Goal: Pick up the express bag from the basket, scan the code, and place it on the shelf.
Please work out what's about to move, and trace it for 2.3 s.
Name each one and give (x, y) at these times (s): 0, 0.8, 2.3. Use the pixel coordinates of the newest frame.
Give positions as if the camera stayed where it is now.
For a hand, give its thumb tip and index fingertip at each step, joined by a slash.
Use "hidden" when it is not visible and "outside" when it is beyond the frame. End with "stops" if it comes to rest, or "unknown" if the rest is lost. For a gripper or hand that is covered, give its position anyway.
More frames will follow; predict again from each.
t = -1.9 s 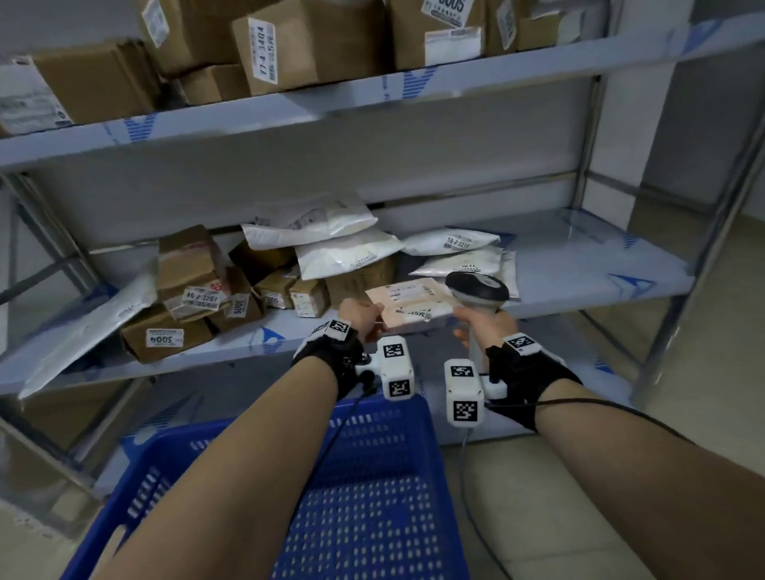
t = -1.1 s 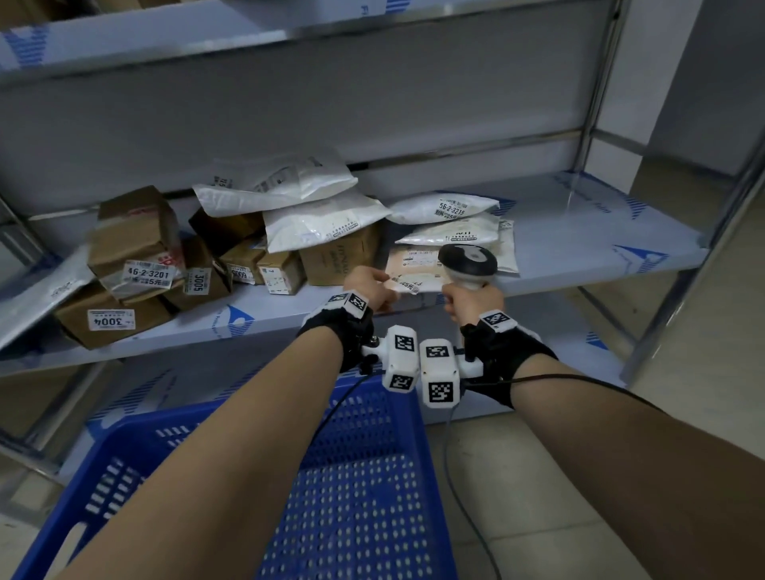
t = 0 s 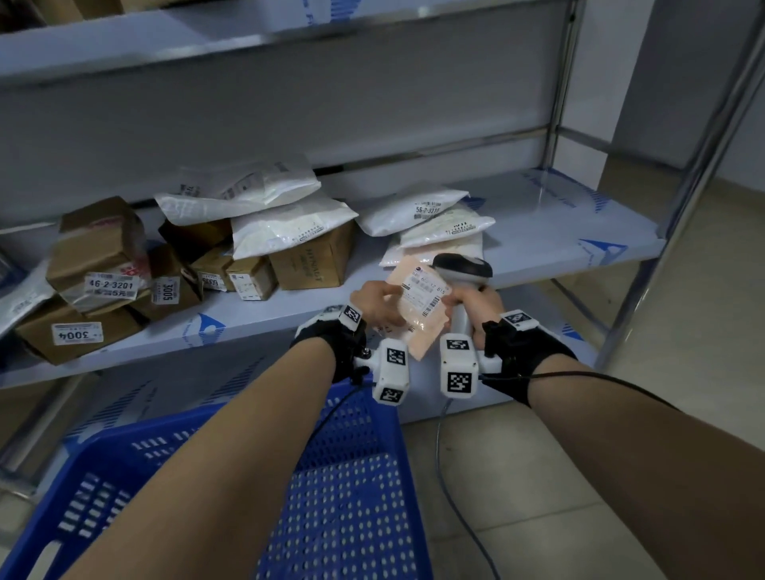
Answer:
small peach-pink express bag: (418, 301) (413, 296) (389, 254)
white and black barcode scanner: (463, 277) (467, 264) (506, 255)
left hand: (405, 326)/(402, 290) (375, 292)/(385, 271) (385, 276)/(398, 272)
right hand: (441, 298)/(453, 295) (441, 288)/(443, 281) (491, 279)/(492, 272)

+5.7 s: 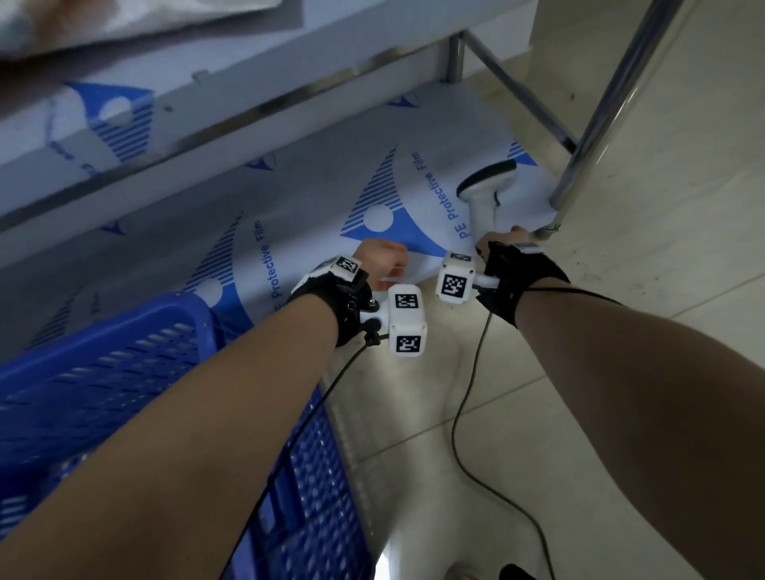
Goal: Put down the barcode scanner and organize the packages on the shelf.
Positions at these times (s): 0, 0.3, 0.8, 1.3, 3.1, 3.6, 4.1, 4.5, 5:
blue plastic basket: (132, 395) (132, 395) (132, 395) (132, 395) hidden hidden outside outside outside
left hand: (406, 260)/(408, 253) (362, 256)/(369, 251) (84, 452)/(90, 438) outside unknown
right hand: (482, 235)/(481, 238) (427, 255)/(428, 246) (265, 388)/(277, 386) (191, 573)/(214, 576) unknown

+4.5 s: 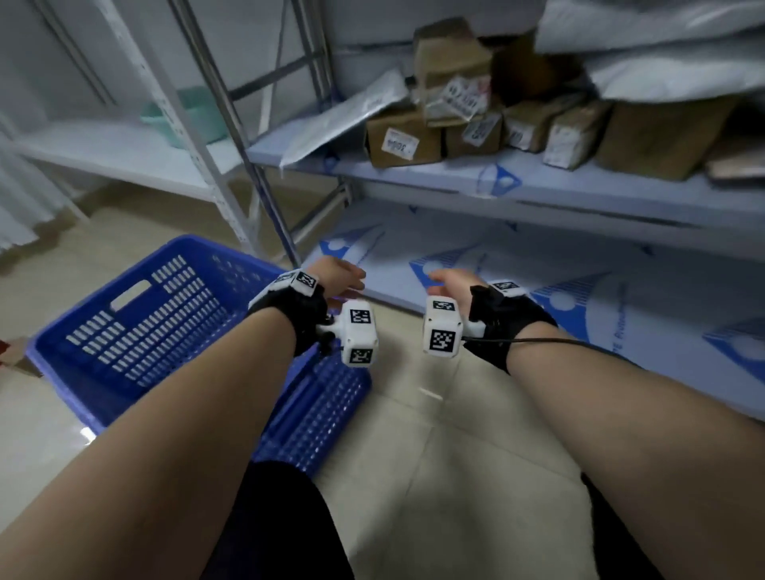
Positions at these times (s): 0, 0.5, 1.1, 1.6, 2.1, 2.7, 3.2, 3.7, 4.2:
large flat white mailer bag: (646, 24) (646, 24) (646, 24) (646, 24) (646, 24) (646, 24) (646, 24) outside outside
left hand: (359, 277)/(366, 280) (590, 182)/(598, 184) (496, 163)/(503, 166) (432, 146)/(439, 146) (630, 157)/(631, 161) (637, 130)/(642, 132) (544, 66)/(551, 63) outside/(558, 27) outside
right hand: (428, 277)/(426, 284) (691, 183)/(671, 197) (560, 160)/(558, 171) (493, 122)/(492, 137) (672, 127)/(674, 132) (744, 110)/(721, 113) (664, 2)/(671, 26) outside outside

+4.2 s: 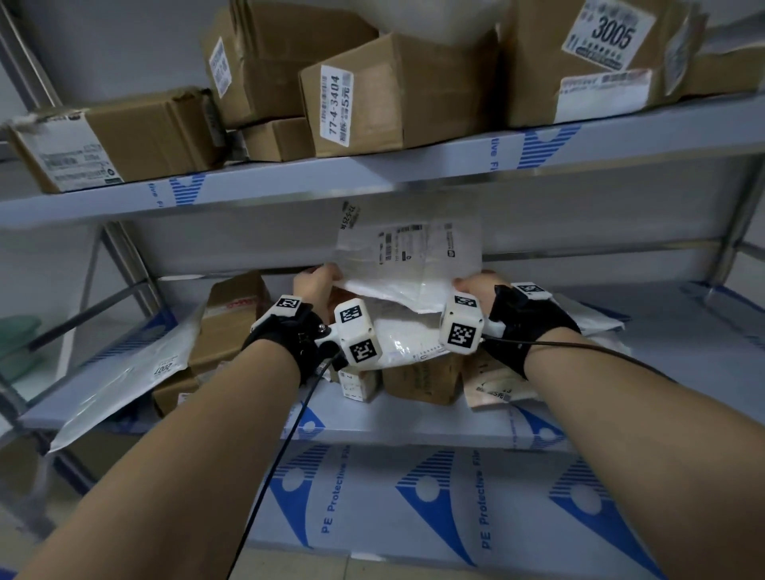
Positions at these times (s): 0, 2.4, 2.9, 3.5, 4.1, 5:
large flat white mailer bag: (406, 251) hidden outside stops
white mailer bag labeled 56-2-3213: (588, 316) (588, 316) (575, 316) (577, 309) (707, 283) (699, 269)
left hand: (338, 277)/(342, 281) (722, 402)/(706, 384) (552, 310)/(521, 311) (515, 307)/(510, 315) (595, 329)/(603, 288) (621, 320)/(609, 297)

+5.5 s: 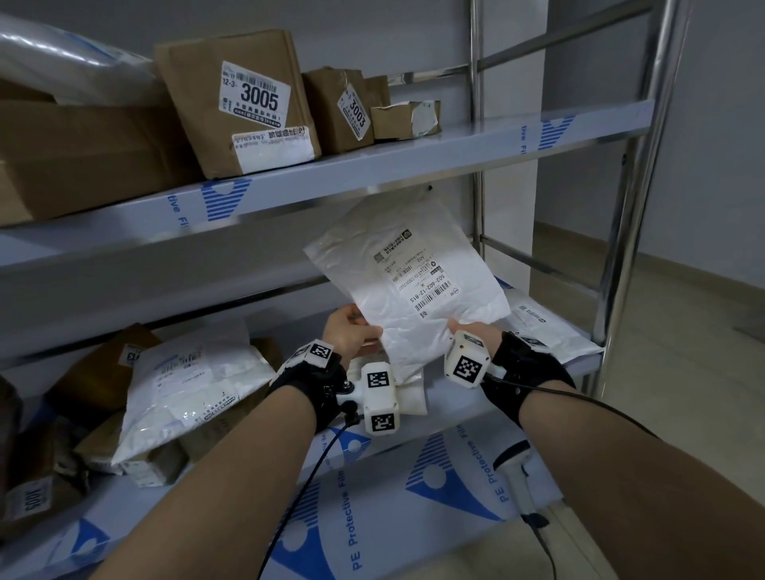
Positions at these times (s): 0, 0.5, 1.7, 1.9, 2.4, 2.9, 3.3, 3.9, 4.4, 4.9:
white mailer bag labeled 56-2-3213: (406, 277) (379, 307) (417, 307) (438, 329) (434, 333) (446, 332) stops
small glossy white mailer bag: (382, 365) (382, 365) (382, 365) (382, 365) (383, 361) (361, 366) (332, 351) (329, 328) (350, 326) (363, 313)
left hand: (380, 332)/(374, 318) (333, 293)/(295, 289) (383, 336)/(380, 331) (420, 359)/(421, 361) (356, 341)/(361, 342) (330, 377)/(333, 380) (315, 381)/(313, 388) (307, 347)/(305, 343) (316, 349)/(313, 346) (318, 344)/(318, 336)

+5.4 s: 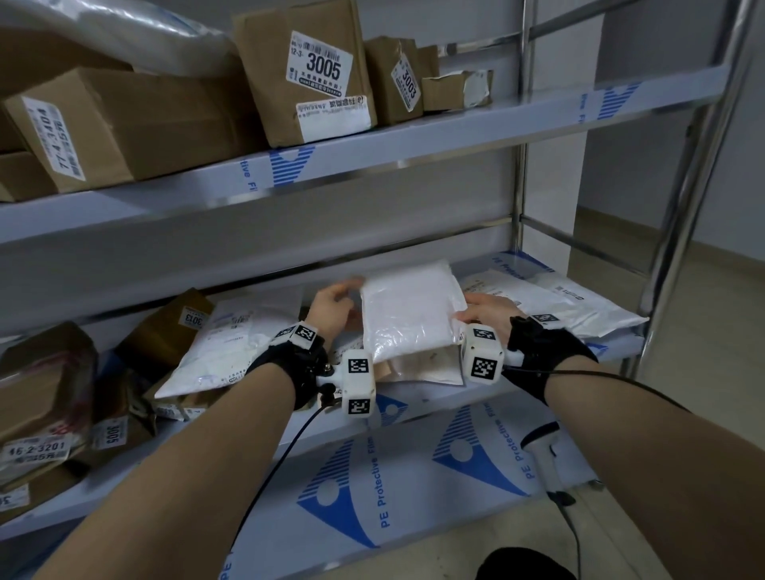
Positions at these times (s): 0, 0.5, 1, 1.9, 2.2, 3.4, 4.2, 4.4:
small peach-pink express bag: (381, 372) (381, 372) (381, 372) (342, 359) (365, 313) (331, 376) (314, 323) (316, 314)
small glossy white mailer bag: (411, 310) (423, 296) (476, 298) (466, 300) (478, 281) (416, 372) stops
translucent pinkish-white mailer bag: (426, 367) (426, 367) (426, 367) (416, 339) (397, 309) (385, 326) (394, 305) (397, 306)
left hand: (353, 303)/(364, 284) (363, 288)/(372, 280) (412, 393)/(419, 345) (407, 361)/(392, 356) (397, 343)/(377, 339) (356, 360)/(369, 357) (334, 339)/(332, 334) (336, 332)/(338, 310)
right hand: (454, 321)/(448, 304) (486, 259)/(465, 295) (510, 299)/(514, 295) (495, 297)/(506, 292) (528, 294)/(526, 283) (426, 331)/(439, 338) (451, 327)/(455, 328) (453, 335)/(455, 332)

